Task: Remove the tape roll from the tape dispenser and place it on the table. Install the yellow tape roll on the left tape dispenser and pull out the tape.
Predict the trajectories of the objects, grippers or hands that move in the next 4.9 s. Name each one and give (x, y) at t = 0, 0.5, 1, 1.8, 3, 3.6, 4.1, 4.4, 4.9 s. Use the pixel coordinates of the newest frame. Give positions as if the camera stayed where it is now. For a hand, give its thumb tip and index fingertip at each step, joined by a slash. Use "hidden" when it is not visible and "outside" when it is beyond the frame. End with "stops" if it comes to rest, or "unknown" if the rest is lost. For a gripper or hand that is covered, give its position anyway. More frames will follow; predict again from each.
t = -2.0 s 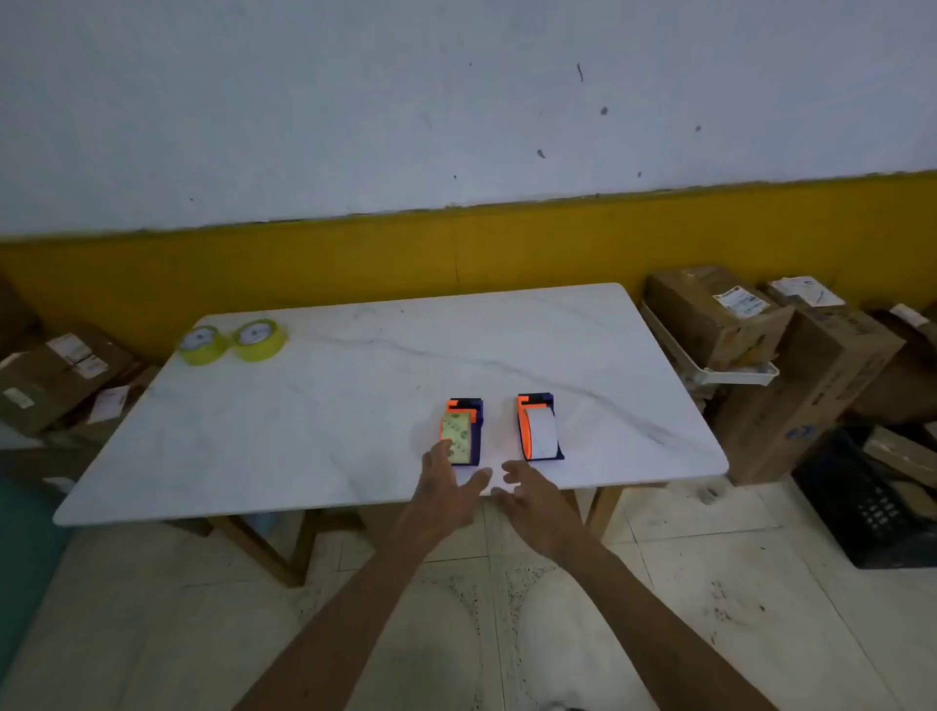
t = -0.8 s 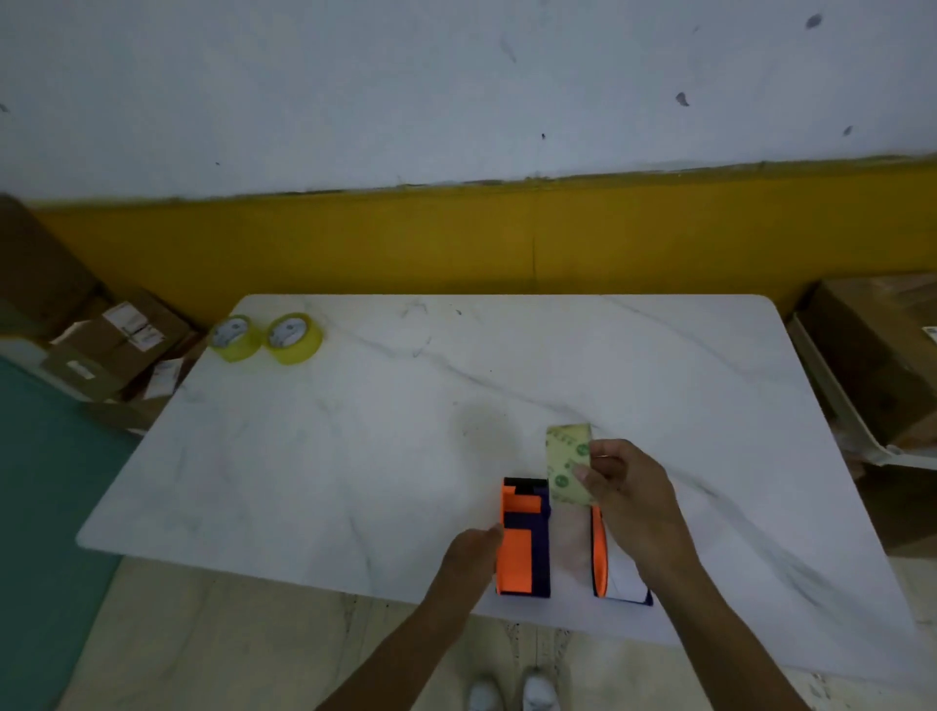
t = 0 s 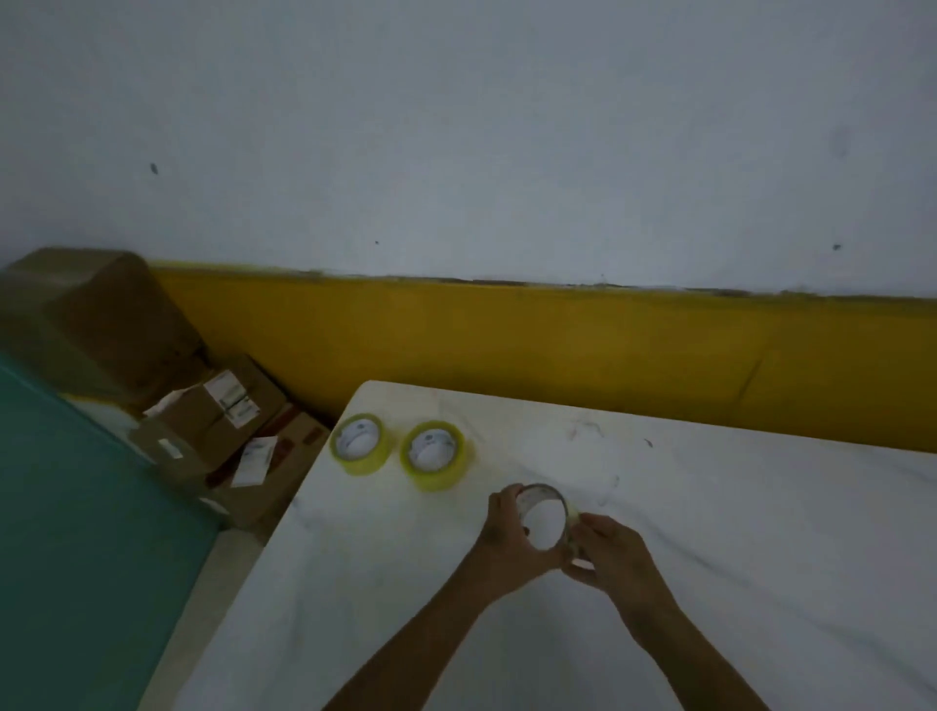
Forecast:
thin green-patterned tape roll: (546, 519) (533, 465) (540, 471) stops
yellow tape roll: (435, 454) (435, 454) (435, 453) outside outside outside outside outside outside
left hand: (575, 547)/(529, 487) (525, 478)/(505, 421) (433, 461)/(430, 447) outside outside outside outside outside outside
right hand: (570, 529)/(565, 530) (552, 471)/(550, 472) (462, 440)/(471, 412) outside outside outside (931, 685)/(920, 674) outside outside

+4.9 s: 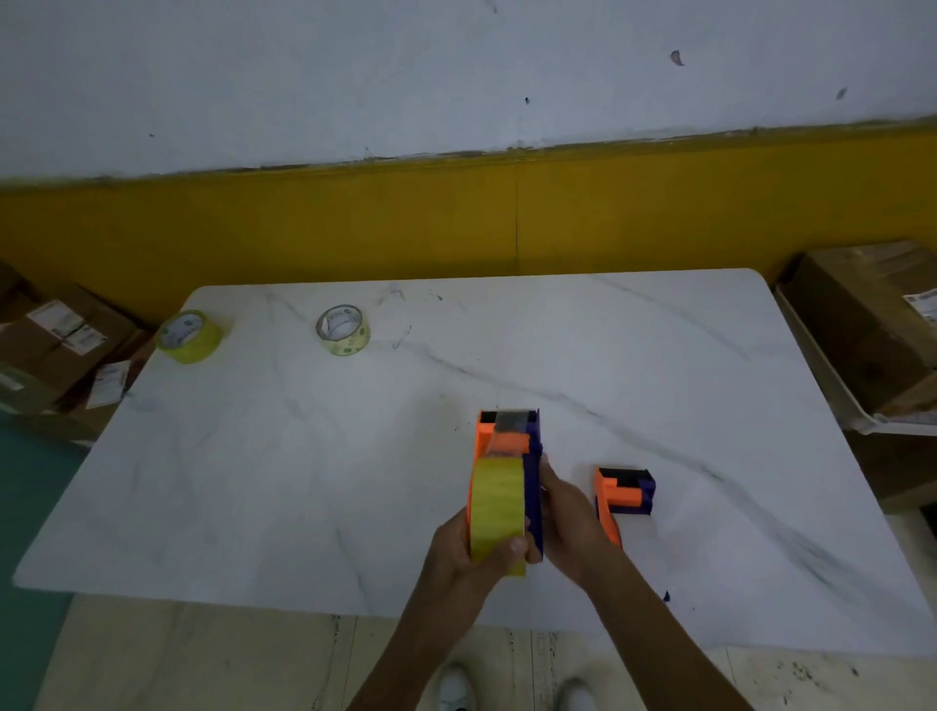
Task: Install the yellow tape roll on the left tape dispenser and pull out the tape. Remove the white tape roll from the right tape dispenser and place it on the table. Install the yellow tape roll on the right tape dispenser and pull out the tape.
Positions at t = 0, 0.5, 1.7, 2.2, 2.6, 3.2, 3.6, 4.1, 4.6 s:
thin white tape roll: (640, 561) (640, 561) (646, 560) (681, 530) (735, 468) (490, 358) (287, 351) (286, 335) (285, 336)
yellow tape roll: (498, 513) (517, 524) (503, 521) stops
orange and blue tape dispenser: (508, 485) (515, 506) stops
orange and blue tape dispenser: (627, 520) (627, 520) (644, 537) (640, 530) (636, 536) (619, 533) stops
left hand: (525, 534)/(529, 525) (537, 525)/(545, 533) (652, 531)/(658, 550) (629, 495)/(637, 506) (630, 544)/(635, 558) (529, 379)/(502, 345) (306, 354)/(281, 343) (279, 340)/(250, 314) (175, 353)/(183, 342)
right hand: (534, 465)/(504, 478) (536, 566)/(511, 577) (694, 553)/(684, 547) (683, 541)/(705, 542) (743, 466)/(742, 459) (523, 347)/(524, 322) (293, 354)/(298, 339) (256, 345)/(248, 345) (183, 303)/(193, 295)

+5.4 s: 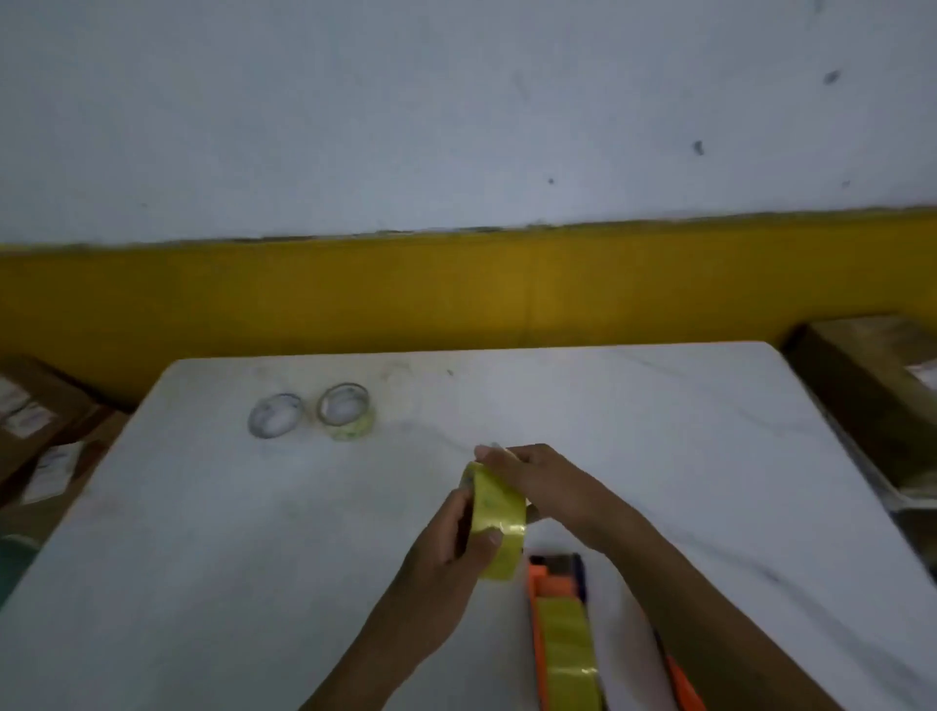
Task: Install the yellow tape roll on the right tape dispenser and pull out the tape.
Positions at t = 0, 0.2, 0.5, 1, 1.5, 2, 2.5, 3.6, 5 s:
yellow tape roll: (493, 520) (748, 611) (909, 703) (795, 707) outside outside outside outside outside
orange and blue tape dispenser: (682, 686) (682, 686) (720, 667) (681, 649) (714, 669) (719, 684) (727, 704) (792, 677) outside
left hand: (505, 528)/(508, 497) (780, 626)/(772, 587) (887, 690)/(844, 654) (742, 689)/(764, 700) (784, 699)/outside outside outside outside (681, 682)/(608, 626)
right hand: (479, 445)/(473, 485) (769, 554)/(722, 551) outside/(870, 624) (798, 658)/(772, 656) (756, 636)/(814, 683) (725, 554)/(715, 569) (695, 503)/(688, 528) (753, 619)/(734, 641) (907, 647)/(867, 652)

